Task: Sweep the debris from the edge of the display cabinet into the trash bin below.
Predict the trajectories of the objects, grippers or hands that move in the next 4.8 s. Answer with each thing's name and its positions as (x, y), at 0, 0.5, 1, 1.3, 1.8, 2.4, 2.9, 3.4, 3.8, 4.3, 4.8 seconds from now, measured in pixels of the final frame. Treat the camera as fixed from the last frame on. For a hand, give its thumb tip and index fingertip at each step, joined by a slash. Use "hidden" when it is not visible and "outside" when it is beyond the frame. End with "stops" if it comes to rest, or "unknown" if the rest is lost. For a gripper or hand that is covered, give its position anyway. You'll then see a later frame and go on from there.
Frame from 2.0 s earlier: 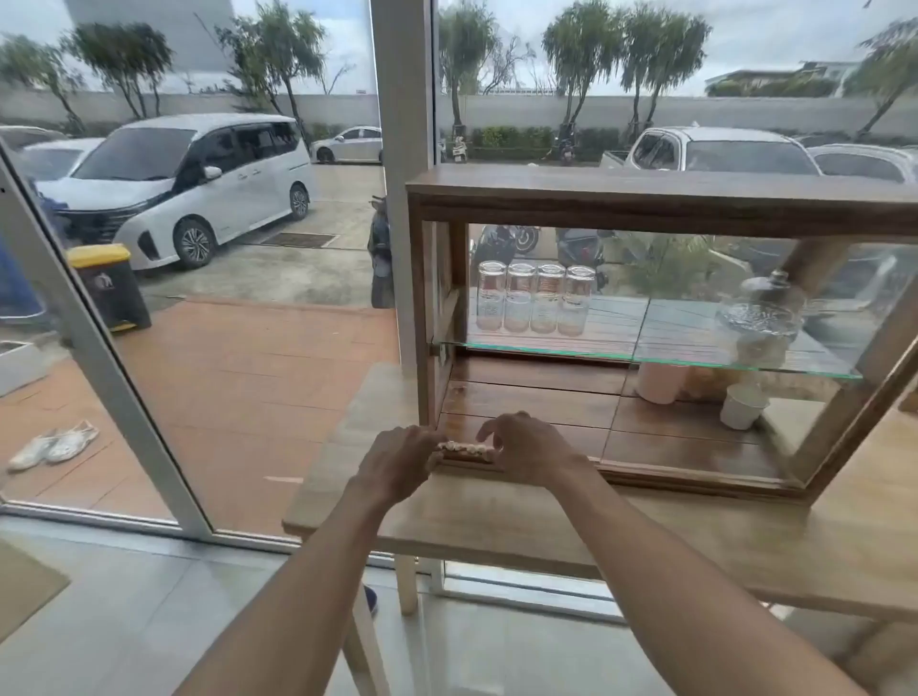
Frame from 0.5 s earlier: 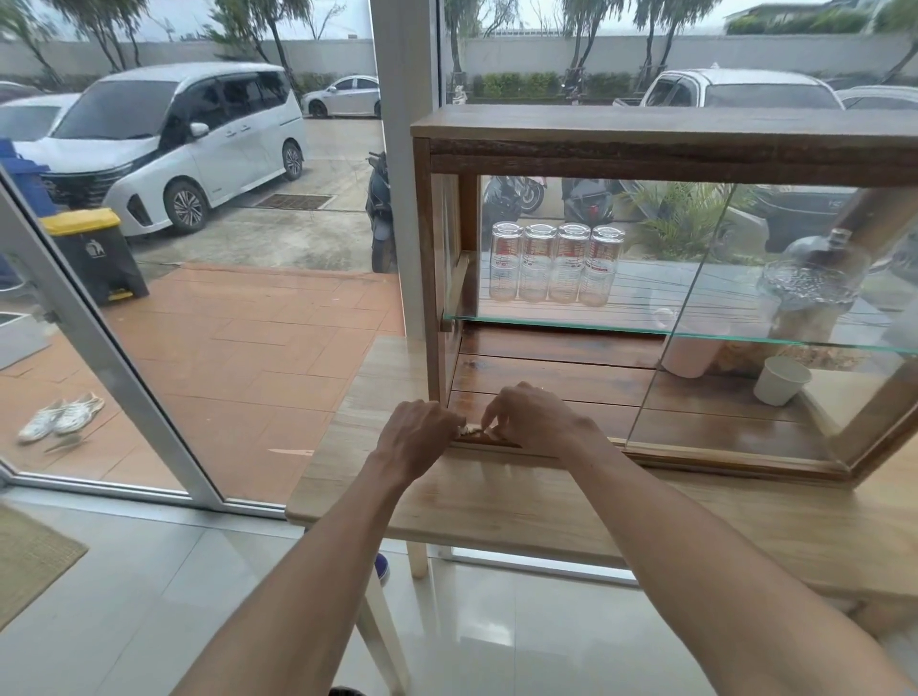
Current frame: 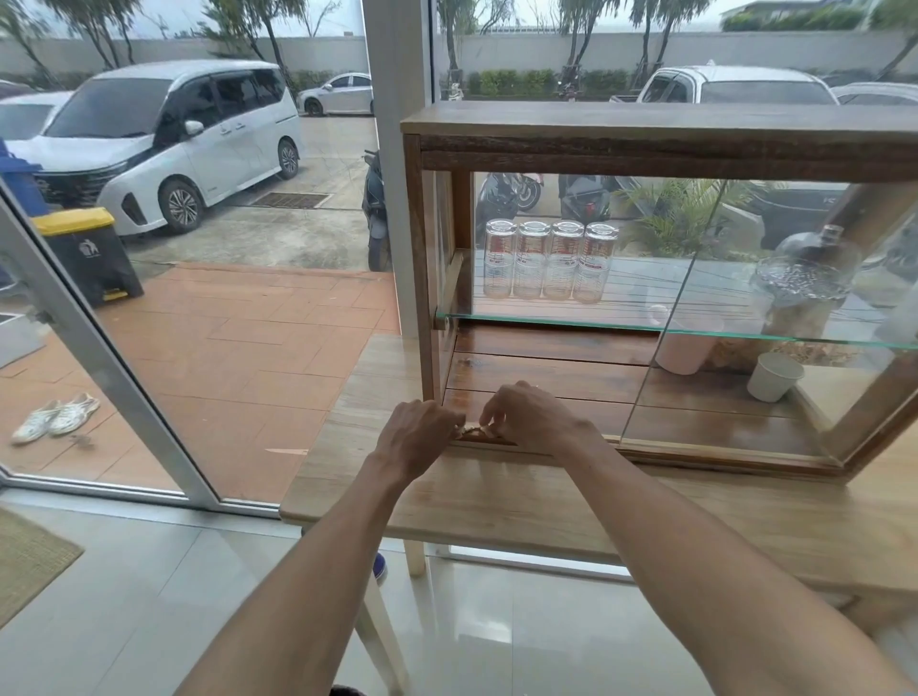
pinch of pale debris bits: (472, 429) (473, 411) (376, 484) (255, 619) outside outside hidden hidden hidden hidden hidden
pinch of pale debris bits: (497, 433) (497, 433) (497, 433) (497, 433) (497, 433) (497, 433) (497, 433) (497, 433) (497, 433) (497, 433) (516, 432)
left hand: (460, 423)/(457, 424) (449, 418)/(449, 423) (365, 492)/(364, 485) (244, 621)/(241, 624) outside outside (248, 624)/(245, 629) (408, 487)/(407, 489) (460, 438)/(461, 435) (483, 431)/(479, 431) (507, 428)/(505, 425)
right hand: (491, 428)/(478, 428) (494, 406)/(489, 401) (397, 484)/(393, 470) (288, 617)/(278, 615) outside outside (306, 643)/(305, 615) (483, 493)/(476, 477) (537, 436)/(534, 420) (533, 431)/(528, 420) (528, 429)/(520, 425)

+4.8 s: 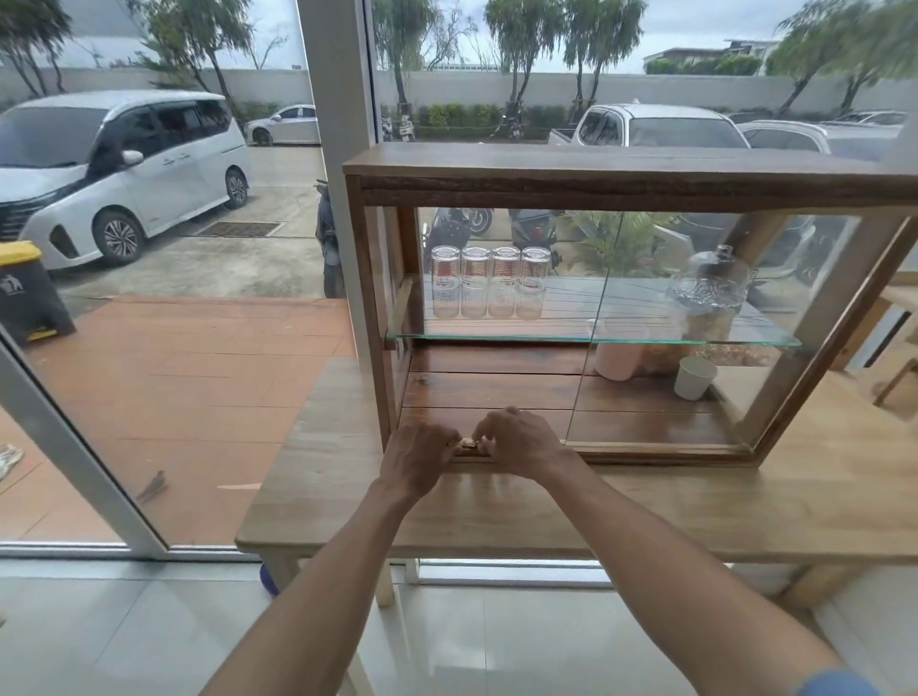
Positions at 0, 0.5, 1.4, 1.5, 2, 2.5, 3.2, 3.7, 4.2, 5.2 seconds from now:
pinch of pale debris bits: (469, 443) (465, 443) (439, 431) (419, 450) (279, 601) outside outside hidden hidden hidden
left hand: (460, 440)/(459, 438) (458, 439)/(459, 439) (421, 433)/(418, 436) (404, 445)/(403, 448) (258, 612)/(260, 613) outside outside (330, 491)/(335, 492) (452, 459)/(449, 449) (473, 439)/(473, 439)
right hand: (480, 440)/(473, 436) (476, 441)/(470, 438) (455, 433)/(450, 433) (439, 452)/(438, 455) (307, 587)/(310, 588) outside outside/(233, 691) (367, 538)/(366, 529) (534, 448)/(528, 431) (517, 440)/(512, 436)

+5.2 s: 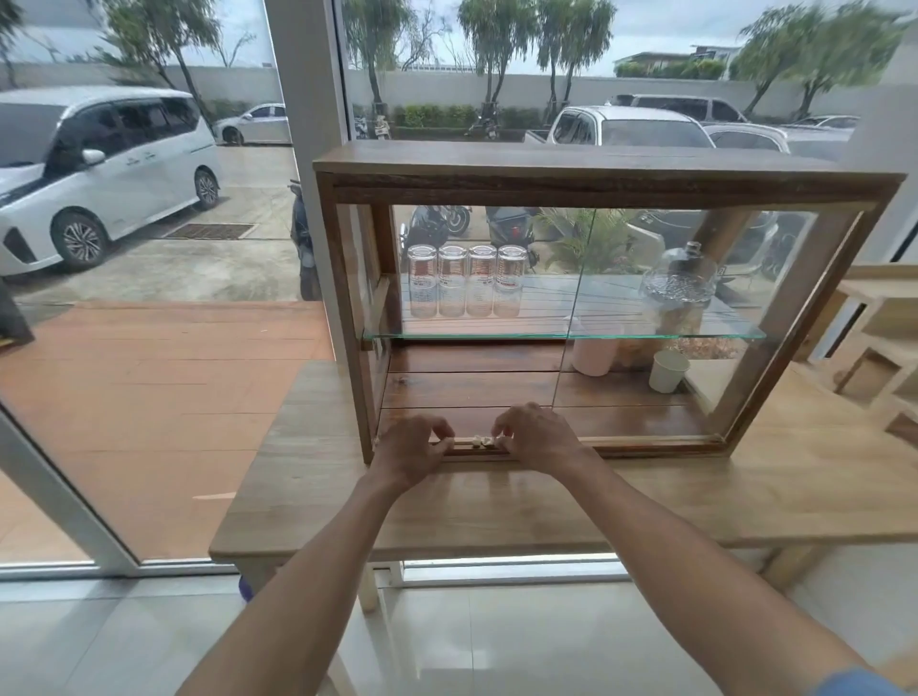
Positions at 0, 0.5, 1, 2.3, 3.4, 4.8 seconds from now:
pinch of pale debris bits: (483, 442) (485, 442) (486, 438) (319, 500) outside hidden
left hand: (454, 438)/(454, 438) (479, 445)/(478, 438) (482, 438)/(485, 430) (302, 511)/(298, 502) outside (461, 471)/(457, 467)
right hand: (498, 437)/(492, 433) (496, 438)/(491, 434) (498, 438)/(492, 432) (338, 500)/(335, 500) outside (512, 464)/(504, 461)

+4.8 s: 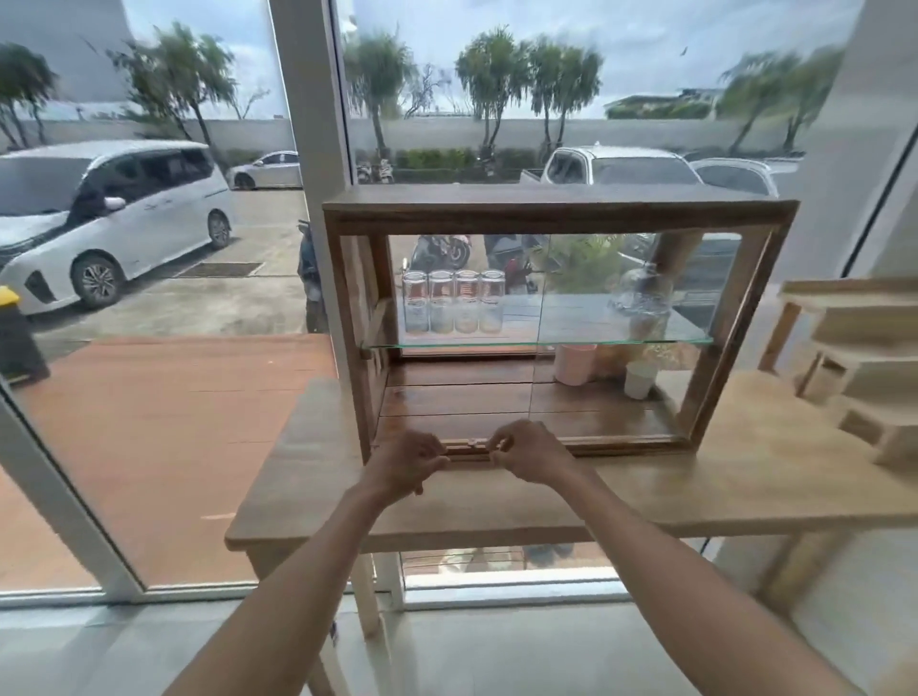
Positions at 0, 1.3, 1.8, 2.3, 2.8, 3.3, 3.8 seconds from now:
pinch of pale debris bits: (478, 448) (497, 432) (459, 438) (294, 514) (150, 680) outside outside
left hand: (448, 461)/(445, 459) (486, 437)/(484, 432) (451, 453)/(451, 451) (281, 525)/(281, 528) (137, 676)/outside outside outside
right hand: (494, 456)/(487, 454) (501, 439)/(502, 438) (465, 441)/(465, 446) (313, 505)/(316, 512) (195, 660)/(205, 663) outside outside

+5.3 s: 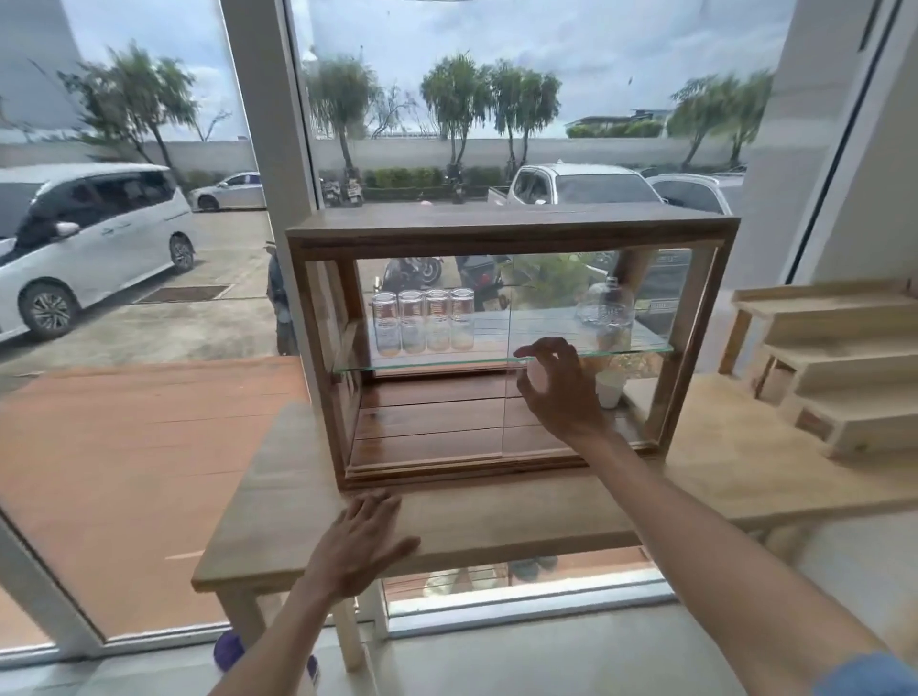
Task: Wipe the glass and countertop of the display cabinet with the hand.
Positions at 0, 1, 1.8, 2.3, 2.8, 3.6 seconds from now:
sliding glass door panel: (591, 354) (607, 349) (557, 353) (507, 359) (435, 360) (417, 362)
left hand: (415, 535)/(397, 494) (434, 562)/(401, 481) stops
right hand: (523, 375)/(518, 357) (557, 367)/(585, 316) (488, 370)/(519, 319) (450, 375)/(474, 321) (398, 380)/(421, 322) (383, 403)/(362, 350)

